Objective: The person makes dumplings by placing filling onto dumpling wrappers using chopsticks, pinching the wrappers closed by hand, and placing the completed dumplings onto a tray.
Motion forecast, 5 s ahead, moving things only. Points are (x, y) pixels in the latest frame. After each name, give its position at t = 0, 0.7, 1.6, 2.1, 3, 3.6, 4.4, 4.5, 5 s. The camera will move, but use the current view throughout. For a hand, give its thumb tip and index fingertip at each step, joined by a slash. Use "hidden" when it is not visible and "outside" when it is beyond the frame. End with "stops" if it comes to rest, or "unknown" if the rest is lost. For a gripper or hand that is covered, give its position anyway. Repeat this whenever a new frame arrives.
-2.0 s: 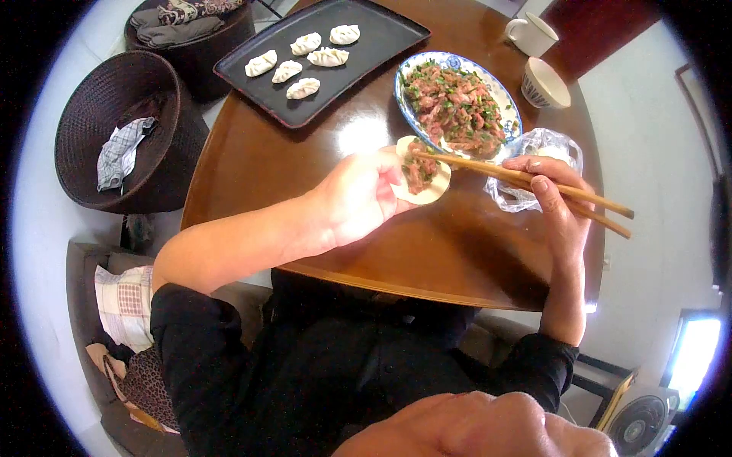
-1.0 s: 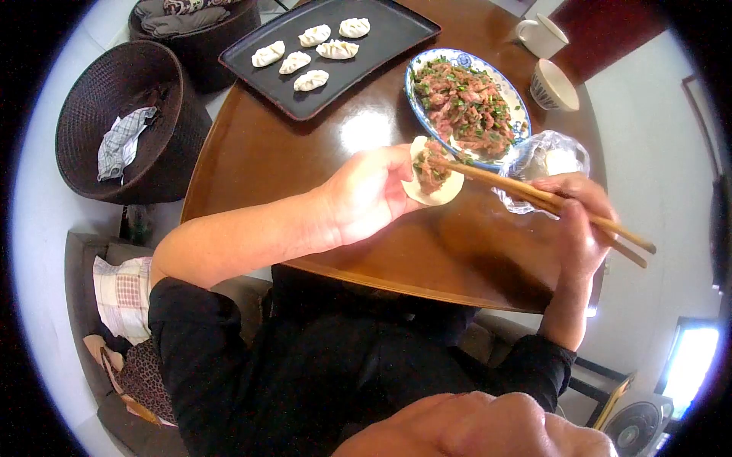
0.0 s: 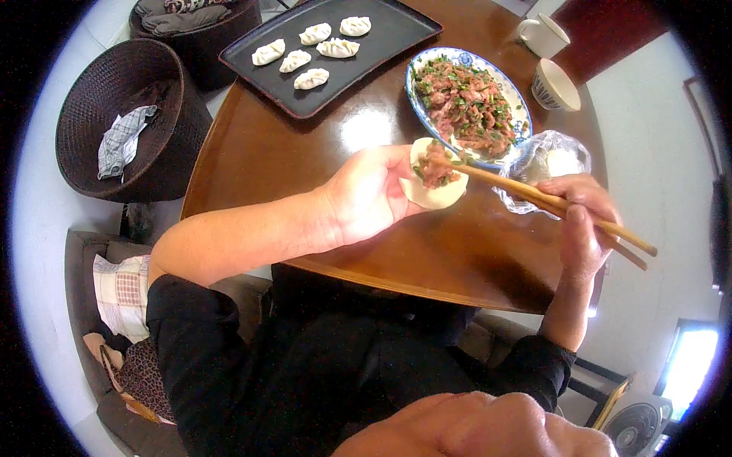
pair of wooden chopsticks: (547, 200) (542, 197) (552, 186) (542, 192) (542, 191) (537, 195) (520, 226) stops
round dumpling wrapper with filling: (435, 173) (437, 170) (439, 174) (438, 169) (440, 172) (440, 173) (470, 163) (498, 162) (583, 165)
left hand: (420, 158)/(449, 152) (418, 162)/(453, 146) (420, 166)/(454, 152) (418, 162)/(453, 144) (423, 159)/(458, 148) (422, 159)/(459, 149) (454, 147)/(494, 139) (484, 143)/(519, 141) (630, 155)/(614, 126)
right hand: (572, 212)/(567, 194) (569, 200)/(562, 185) (569, 191)/(563, 180) (558, 199)/(555, 187) (555, 200)/(550, 190) (554, 203)/(547, 191) (519, 214)/(508, 196) (557, 199)/(547, 174) (615, 162)/(592, 131)

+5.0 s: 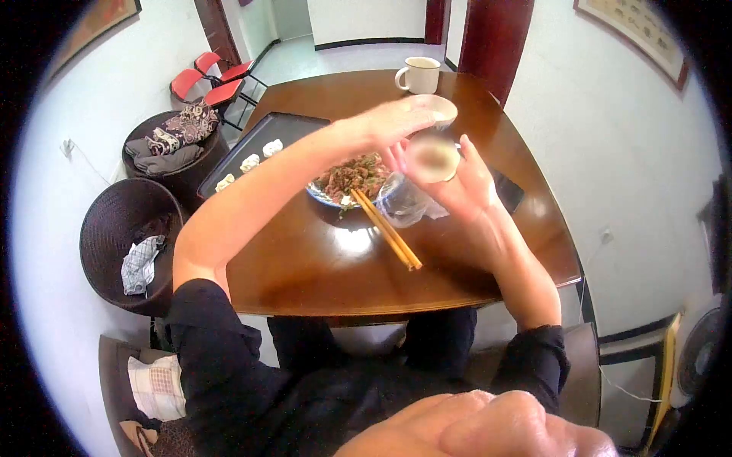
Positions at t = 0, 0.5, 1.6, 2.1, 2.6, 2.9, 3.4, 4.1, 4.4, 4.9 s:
round dumpling wrapper with filling: (432, 158) (473, 129) (466, 134) (469, 133) (469, 133) (468, 133) (486, 133) (457, 137) (448, 145) (451, 151)
left hand: (432, 121)/(431, 110) (444, 116)/(454, 110) (445, 132)/(453, 113) (441, 145)/(453, 133) (427, 103)/(424, 103) (434, 97)/(434, 92) (490, 168)/(490, 139) (446, 127)/(453, 111) (439, 142)/(443, 119) (427, 175)/(447, 161)
right hand: (464, 133)/(419, 129) (511, 119)/(463, 104) (500, 115)/(458, 109) (502, 114)/(455, 109) (504, 116)/(457, 112) (506, 115)/(457, 109) (513, 114)/(462, 109) (498, 112)/(448, 108) (487, 112)/(434, 113) (481, 119)/(436, 118)

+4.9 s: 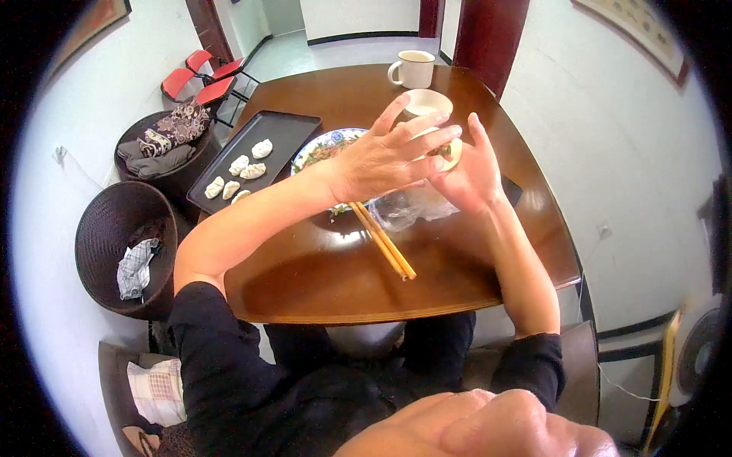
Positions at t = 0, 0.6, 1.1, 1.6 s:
round dumpling wrapper with filling: (446, 152) (422, 140) (413, 143) (404, 146)
left hand: (421, 178)/(442, 163) (412, 138)/(408, 131) (405, 143)/(408, 132) (391, 140)/(390, 133)
right hand: (478, 117)/(430, 116) (428, 144)/(398, 136) (419, 148)/(390, 121) (405, 156)/(408, 140)

